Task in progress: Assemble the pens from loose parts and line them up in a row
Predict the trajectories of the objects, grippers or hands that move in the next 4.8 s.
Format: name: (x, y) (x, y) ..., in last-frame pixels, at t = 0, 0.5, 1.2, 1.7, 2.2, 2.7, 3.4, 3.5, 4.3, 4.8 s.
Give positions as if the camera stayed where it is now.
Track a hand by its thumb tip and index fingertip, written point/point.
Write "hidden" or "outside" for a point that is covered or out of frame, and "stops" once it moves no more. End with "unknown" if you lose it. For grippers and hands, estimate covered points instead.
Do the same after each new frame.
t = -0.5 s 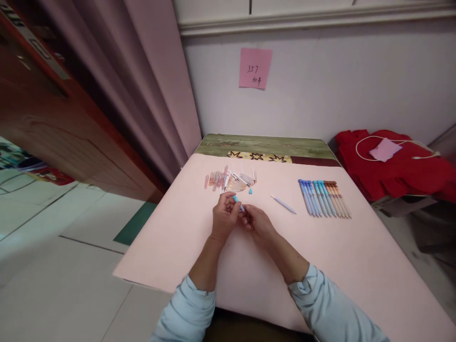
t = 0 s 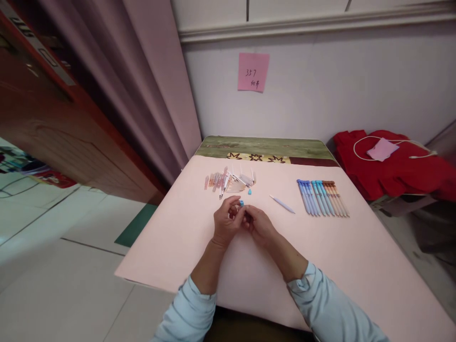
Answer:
blue upper pen barrel: (242, 204) (243, 206) (214, 196) (220, 199) (221, 200) (229, 201) (237, 205) (237, 205) (236, 204) (227, 201)
tiny white pen mechanism insert: hidden (233, 199) (233, 199) (236, 203) (240, 206) (241, 206) (240, 206) (240, 206) hidden hidden
left hand: (244, 209)/(241, 198) (247, 210)/(247, 204) (210, 194)/(212, 196) (217, 197)/(219, 197) (220, 199)/(222, 197) (226, 199)/(228, 199) (237, 202)/(237, 206) (237, 202)/(237, 206) (240, 204)/(240, 207) (226, 200)/(227, 199)
right hand: (242, 207)/(241, 211) (245, 204)/(244, 206) (242, 207)/(241, 209) (233, 201)/(234, 202) (242, 204)/(244, 208) (244, 205)/(246, 204) (245, 208)/(242, 206) (244, 207)/(242, 207) (243, 208)/(247, 208) (266, 198)/(269, 198)

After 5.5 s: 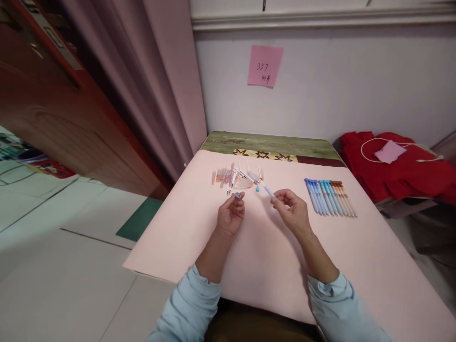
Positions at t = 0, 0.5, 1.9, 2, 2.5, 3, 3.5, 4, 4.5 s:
pale blue lower pen barrel: (272, 195) (262, 207) (259, 206) (259, 206) (257, 206) (258, 206) (257, 207) stops
left hand: (236, 195)/(237, 195) (238, 194)/(238, 195) (248, 198)/(248, 196) (248, 197)/(248, 196) (246, 196)/(247, 198) (247, 197)/(249, 198) (248, 197)/(249, 199) (246, 195)/(248, 198) (242, 195)/(243, 196)
right hand: (274, 199)/(274, 198) (263, 209)/(261, 208) (262, 204)/(260, 213) (262, 203)/(259, 214) (259, 204)/(257, 214) (260, 203)/(257, 216) (256, 206)/(257, 215) (254, 209)/(255, 213) (259, 205)/(253, 216)

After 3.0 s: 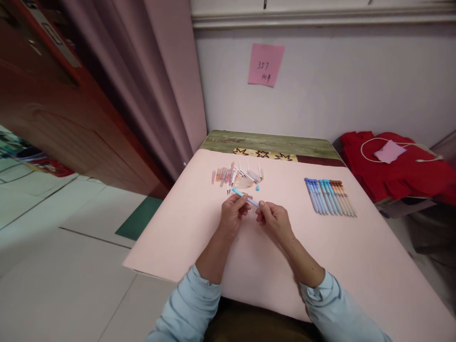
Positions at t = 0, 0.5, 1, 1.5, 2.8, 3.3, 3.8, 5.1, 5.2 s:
left hand: (247, 196)/(249, 197) (248, 196)/(249, 198) (246, 194)/(249, 197) (242, 194)/(243, 195) (244, 194)/(242, 197) (244, 195)/(244, 196) (242, 193)/(243, 198) (243, 194)/(240, 198) (242, 193)/(239, 198)

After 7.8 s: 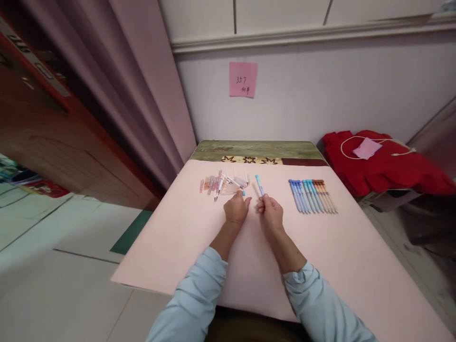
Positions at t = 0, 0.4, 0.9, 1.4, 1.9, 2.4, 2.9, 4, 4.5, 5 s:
pale blue lower pen barrel: hidden (261, 195) (256, 195) (249, 199) (245, 201) (246, 202) (245, 203) (246, 206) (244, 208) (241, 203)
blue upper pen barrel: hidden (256, 181) (249, 183) (239, 191) (235, 194) (234, 195) (233, 196) (234, 197) (235, 199) (233, 191)
small turquoise pen cap: (244, 193) (245, 192) (246, 195) (232, 191) (228, 190) (228, 191) (227, 192) (230, 194) (231, 195) (230, 186)
left hand: (249, 198)/(244, 195) (247, 195)/(243, 194) (249, 198)/(245, 197) (232, 193)/(228, 192) (227, 191)/(225, 190) (228, 192)/(225, 190) (227, 192)/(225, 190) (228, 191)/(227, 191) (230, 192)/(227, 191) (239, 196)/(238, 199)

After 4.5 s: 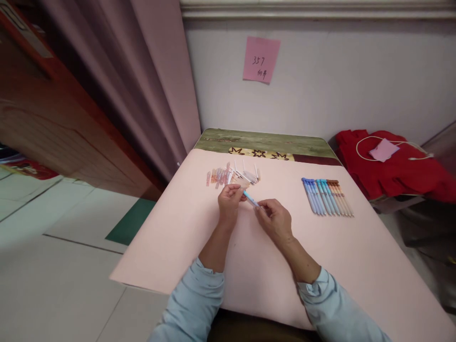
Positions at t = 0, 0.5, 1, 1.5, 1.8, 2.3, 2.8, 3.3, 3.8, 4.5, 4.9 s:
pale blue lower pen barrel: (258, 206) (255, 201) (251, 202) (252, 202) (285, 187) (300, 193) (305, 193) stops
blue upper pen barrel: (248, 196) (248, 187) (241, 183) (245, 184) (281, 172) (297, 183) (301, 183) stops
small turquoise pen cap: (244, 191) (244, 181) (237, 175) (242, 177) (280, 165) (295, 177) (300, 178) stops
left hand: (244, 188)/(240, 187) (255, 194)/(253, 196) (246, 187)/(246, 190) (250, 189)/(249, 192) (252, 191)/(251, 193) stops
right hand: (259, 208)/(258, 207) (258, 205)/(257, 204) (259, 203)/(257, 206) (253, 209)/(254, 210) (285, 194)/(286, 196) (303, 198)/(304, 201) (307, 199)/(308, 202) stops

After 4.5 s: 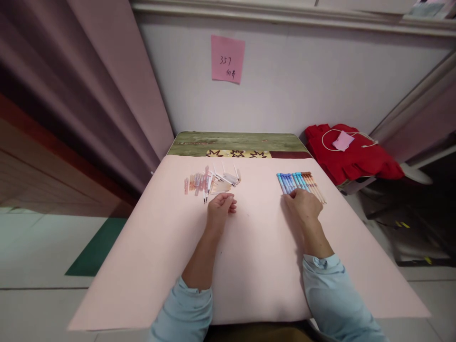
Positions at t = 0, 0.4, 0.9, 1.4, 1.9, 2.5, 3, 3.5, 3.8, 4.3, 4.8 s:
right hand: (287, 196)/(290, 199) (288, 196)/(290, 199) (279, 193)/(284, 198) (240, 215)/(247, 218) (243, 210)/(249, 215) (265, 194)/(269, 202) (247, 203)/(253, 209) stops

